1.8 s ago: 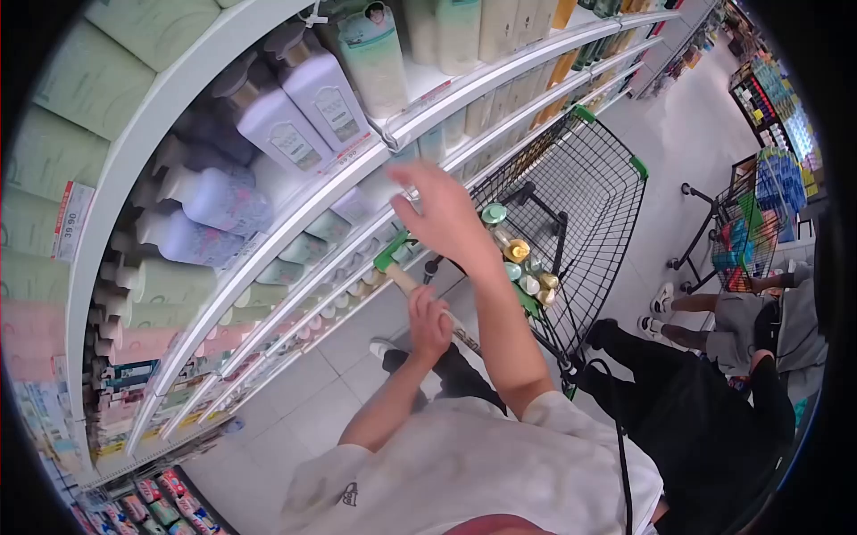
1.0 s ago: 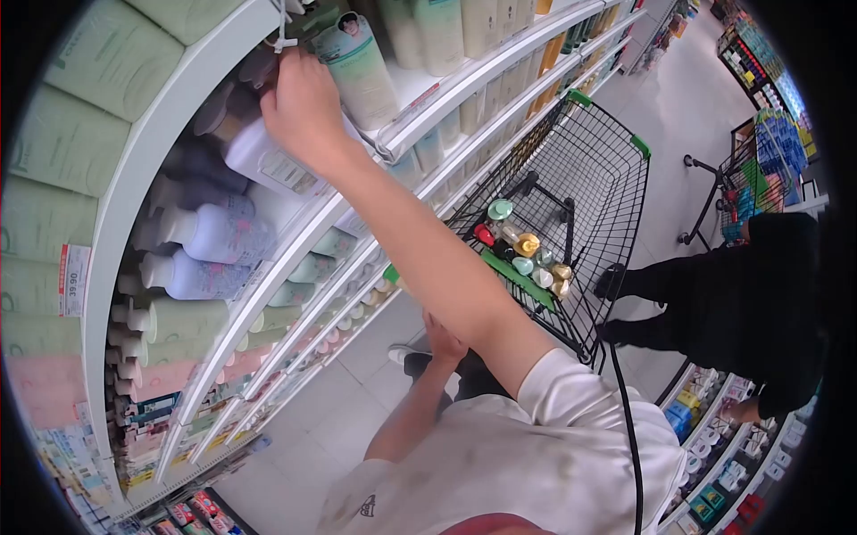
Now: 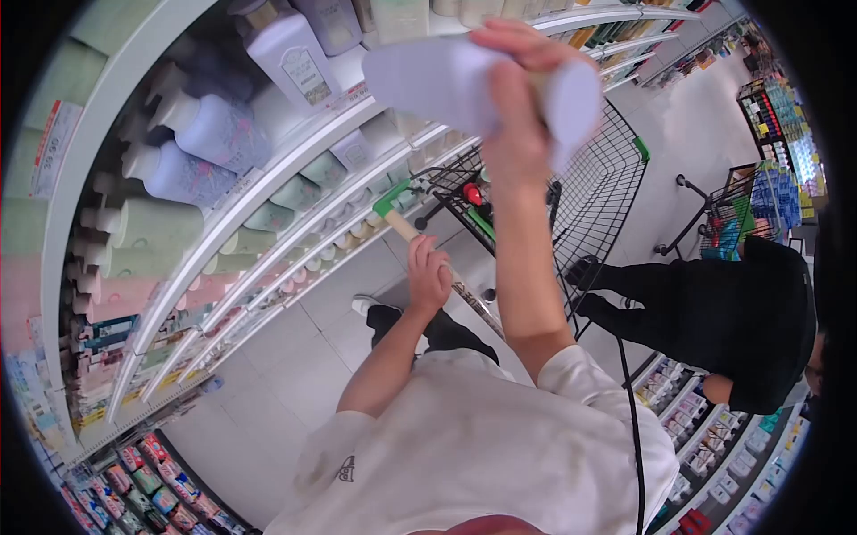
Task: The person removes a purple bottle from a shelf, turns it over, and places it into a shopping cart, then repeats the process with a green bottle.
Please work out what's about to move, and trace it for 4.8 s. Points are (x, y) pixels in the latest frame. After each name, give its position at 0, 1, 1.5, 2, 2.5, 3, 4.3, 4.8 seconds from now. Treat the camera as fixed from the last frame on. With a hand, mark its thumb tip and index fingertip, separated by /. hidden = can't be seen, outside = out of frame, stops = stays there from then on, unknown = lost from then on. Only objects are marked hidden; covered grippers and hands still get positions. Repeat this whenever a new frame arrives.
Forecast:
lavender pump bottle with gold collar: (462, 87) (493, 308) (450, 309) (423, 303) (416, 310) (408, 309) (370, 474) (323, 467)
black wire shopping cart with green trim: (560, 207) (542, 204) stops
left hand: (443, 260)/(444, 251) (482, 357)/(474, 279) (412, 328)/(441, 286) (357, 295)/(428, 268) (352, 306)/(434, 277) (358, 319)/(400, 289) (329, 497)/(270, 471) (298, 490)/(310, 447)
right hand: (497, 59)/(528, 49) (535, 309)/(521, 286) (485, 303)/(466, 233) (432, 371)/(444, 255) (442, 394)/(447, 274) (427, 376)/(422, 293) (396, 495)/(347, 466) (348, 509)/(323, 481)

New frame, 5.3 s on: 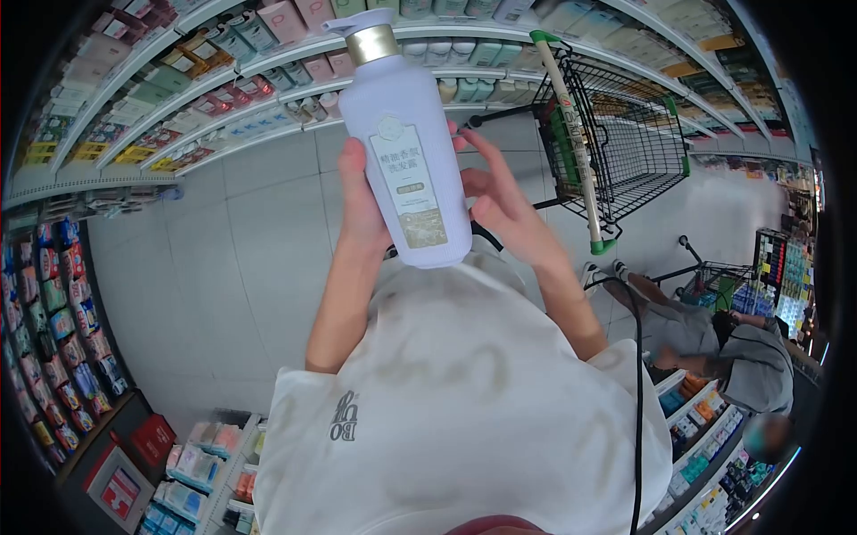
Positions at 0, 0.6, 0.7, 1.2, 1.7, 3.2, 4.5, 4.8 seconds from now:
lavender pump bottle with gold collar: (404, 154) (434, 140) (448, 139) (493, 121) (465, 143) (542, 99) (460, 164) (498, 170)
left hand: (339, 131)/(428, 108) (441, 123)/(397, 81) (467, 149)/(413, 84) (422, 174)/(424, 162) (428, 158)/(414, 124) (539, 84)/(521, 79) (451, 157)/(438, 130) (494, 159)/(479, 129)
right hand: (462, 202)/(456, 153) (444, 220)/(481, 132) (454, 210)/(485, 133) (504, 182)/(512, 123) (477, 203)/(502, 136) (559, 122)/(570, 79) (545, 147)/(543, 155) (563, 110)/(568, 74)

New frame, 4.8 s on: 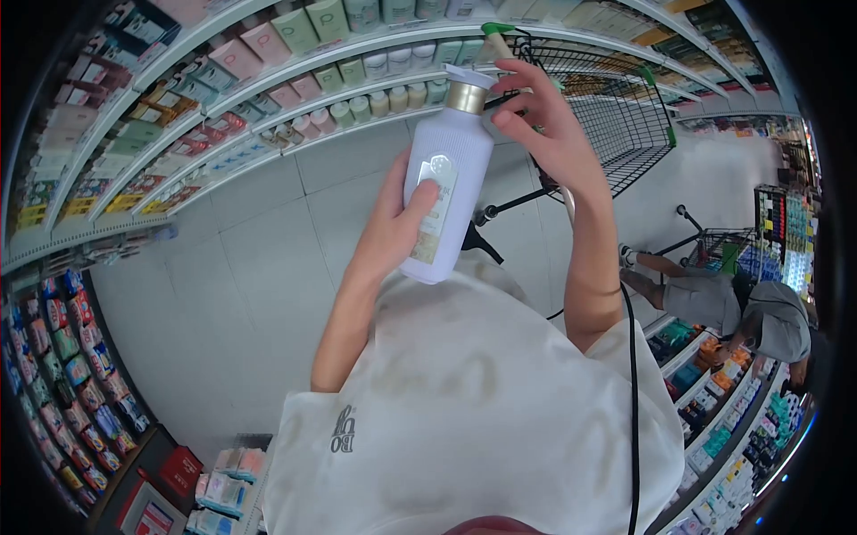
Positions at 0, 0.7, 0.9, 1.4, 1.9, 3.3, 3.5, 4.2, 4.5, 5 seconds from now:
lavender pump bottle with gold collar: (443, 187) (531, 171) (548, 173) (627, 191) (672, 155) (567, 173) (564, 172) (558, 179) stops
black wire shopping cart with green trim: (599, 120) (599, 120) (599, 120) (599, 120) (586, 121) (595, 124) (596, 123) (593, 123) (591, 130) (576, 136)
left hand: (433, 179)/(421, 146) (570, 118)/(563, 103) (591, 113)/(583, 107) (652, 134)/(654, 113) (569, 128)/(566, 126) (550, 92)/(555, 94) (550, 92)/(555, 93) (552, 96)/(555, 96) (550, 106)/(551, 106) (520, 147)/(523, 130)
right hand: (499, 112)/(502, 69) (627, 80)/(610, 81) (658, 97)/(636, 84) (726, 134)/(722, 117) (719, 117)/(730, 122) (587, 160)/(594, 175) (581, 157)/(588, 172) (593, 125)/(592, 127) (555, 101)/(557, 98) (525, 121)/(528, 120)

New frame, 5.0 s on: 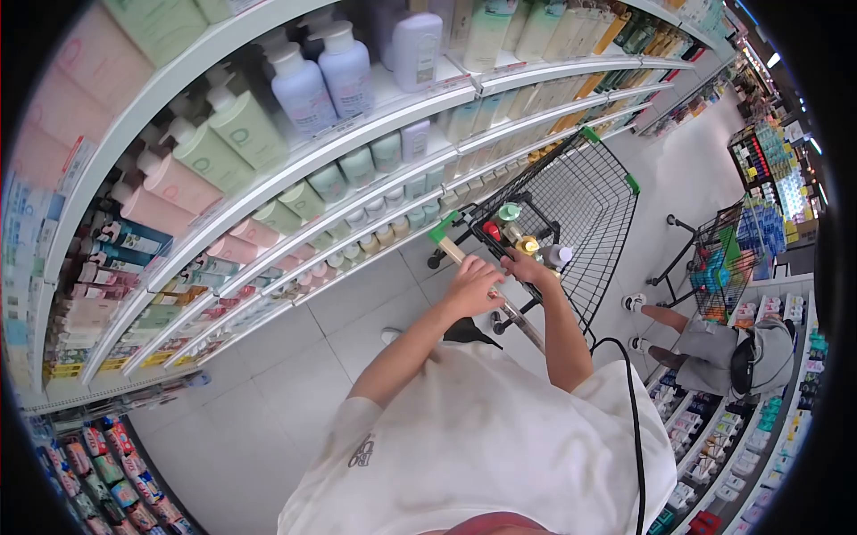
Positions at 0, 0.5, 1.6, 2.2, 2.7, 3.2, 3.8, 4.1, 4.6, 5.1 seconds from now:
black wire shopping cart with green trim: (552, 230) (536, 255) (542, 297) (528, 294) (510, 292) (506, 255) (503, 238) (507, 228) (497, 233) (481, 238)
left hand: (501, 300)/(500, 283) (477, 331)/(473, 313) (483, 383)/(485, 372) (341, 389)/(345, 383) (355, 356)/(362, 351) (412, 273)/(414, 270) (410, 250)/(411, 251) (406, 250)/(409, 244) (402, 246)/(405, 234) (401, 253)/(399, 247)
right hand: (501, 258)/(504, 250) (480, 278)/(487, 273) (487, 323)/(493, 312) (471, 312)/(479, 306) (445, 293)/(455, 281) (435, 275)/(445, 270) (434, 273)/(442, 260) (425, 197)/(432, 194) (351, 58)/(361, 42) (326, 45)/(356, 24)

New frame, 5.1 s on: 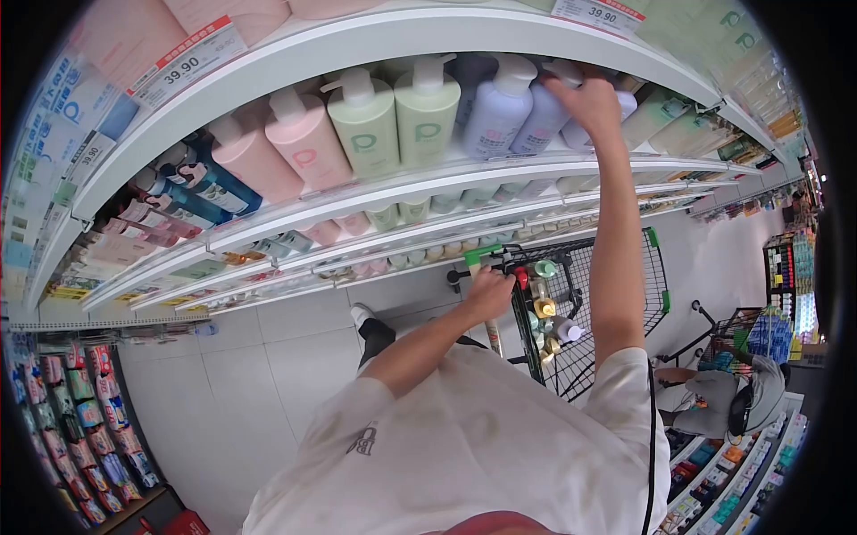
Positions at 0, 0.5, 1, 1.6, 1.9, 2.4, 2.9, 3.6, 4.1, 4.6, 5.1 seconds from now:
periwinkle bottle with white pump: (545, 114) (566, 121) (571, 303) (539, 336) (555, 350) (509, 310) (460, 299) (476, 287) (439, 278) (432, 299) (460, 317)
black wire shopping cart with green trim: (578, 305) (574, 307) (561, 337) (585, 316) stops
left hand: (505, 295)/(505, 289) (501, 293)/(501, 291) (507, 289)/(507, 287) (509, 292)/(531, 287) (483, 298)/(512, 277) (513, 372)/(500, 286) (442, 330)/(471, 296) (454, 292)/(471, 267) (419, 293)/(440, 263) (379, 292)/(436, 285) (420, 314)/(465, 308)
right hand: (544, 80)/(568, 70) (574, 110)/(603, 94) (607, 303)/(628, 267) (598, 378)/(611, 323) (628, 363)/(615, 291) (546, 298)/(542, 264) (560, 257)/(540, 238) (526, 280)/(501, 260) (470, 280)/(477, 248) (489, 273)/(507, 271) (517, 294)/(533, 293)

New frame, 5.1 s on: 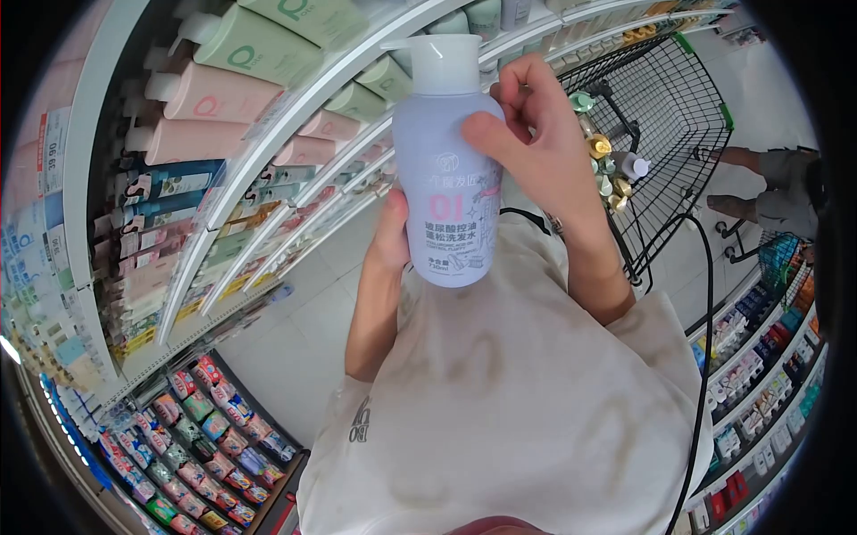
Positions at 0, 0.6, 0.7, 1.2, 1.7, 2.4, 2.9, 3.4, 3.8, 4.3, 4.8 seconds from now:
periwinkle bottle with white pump: (449, 174) (453, 176) (445, 176) (391, 199) (351, 212) (356, 271) (370, 278) (375, 201) (383, 205) (388, 241) (390, 255)
left hand: (368, 188)/(447, 160) (385, 187)/(451, 159) (377, 185)/(437, 156) (345, 222)/(388, 181) (314, 235)/(336, 191) (278, 302)/(283, 288) (309, 305)/(302, 278) (377, 274)/(373, 179) (349, 260)/(408, 192) (358, 294)/(413, 205) (333, 279)/(364, 178)
right hand: (478, 110)/(503, 101) (511, 112)/(502, 106) (504, 121)/(495, 120) (455, 164)/(455, 171) (356, 254)/(385, 163) (411, 302)/(323, 242) (433, 331)/(342, 240) (382, 262)/(420, 156) (454, 146)/(461, 132) (374, 214)/(406, 166) (421, 266)/(449, 207)

